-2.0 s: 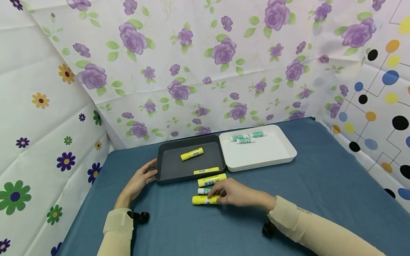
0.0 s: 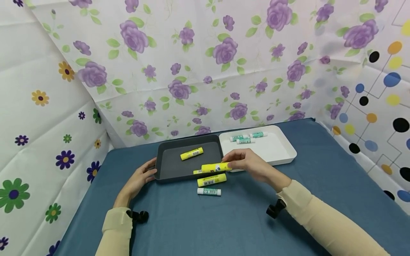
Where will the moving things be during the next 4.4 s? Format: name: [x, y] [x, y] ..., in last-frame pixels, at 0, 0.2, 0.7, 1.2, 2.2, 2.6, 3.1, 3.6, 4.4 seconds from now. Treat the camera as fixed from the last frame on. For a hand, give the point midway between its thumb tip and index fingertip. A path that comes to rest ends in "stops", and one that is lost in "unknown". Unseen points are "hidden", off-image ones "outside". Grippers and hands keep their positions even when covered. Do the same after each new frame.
yellow glue stick: [216, 168] [217, 162] [216, 153] [210, 142] [197, 141] [197, 143] [198, 145] [199, 147] [200, 147]
right hand: [222, 161] [222, 157] [221, 148] [215, 137] [198, 135] [197, 138] [201, 141] [201, 140] [203, 134]

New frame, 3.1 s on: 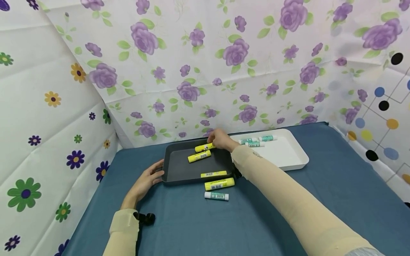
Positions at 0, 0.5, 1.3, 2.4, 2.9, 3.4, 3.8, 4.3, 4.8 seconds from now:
right hand: [209, 143] [209, 142] [211, 137] [221, 147] [224, 161] [225, 172] [223, 180] [223, 187] [220, 189]

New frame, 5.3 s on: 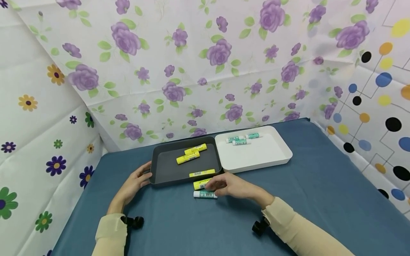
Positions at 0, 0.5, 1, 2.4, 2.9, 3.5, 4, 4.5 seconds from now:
small green and white glue stick: [206, 194] [205, 193] [207, 193] [235, 144] [243, 130] [253, 126] [260, 134] [259, 138]
right hand: [207, 189] [206, 195] [207, 190] [235, 145] [244, 129] [253, 125] [262, 132] [262, 135]

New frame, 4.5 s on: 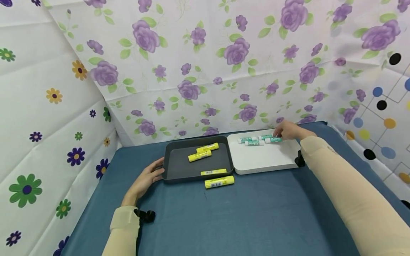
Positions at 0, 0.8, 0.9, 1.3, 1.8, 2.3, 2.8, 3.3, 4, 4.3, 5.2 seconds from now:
thick yellow glue stick: [220, 182] [220, 182] [220, 182] [220, 182] [220, 182] [220, 182] [220, 182] [220, 182] [221, 186] [221, 188] [222, 190]
right hand: [276, 137] [271, 131] [269, 129] [267, 127] [264, 132] [248, 145] [233, 170] [232, 176] [229, 181] [226, 186] [224, 186]

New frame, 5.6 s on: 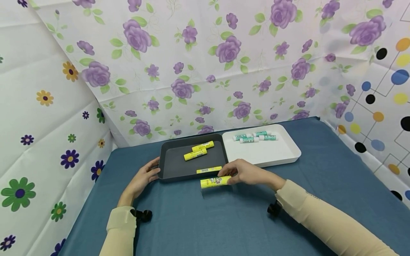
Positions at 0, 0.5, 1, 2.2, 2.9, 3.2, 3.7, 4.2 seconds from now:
thick yellow glue stick: [216, 182] [212, 159] [208, 145] [201, 152] [203, 160] [204, 164] stops
right hand: [219, 178] [215, 156] [211, 142] [203, 148] [206, 152] [206, 150] [210, 147] [214, 144]

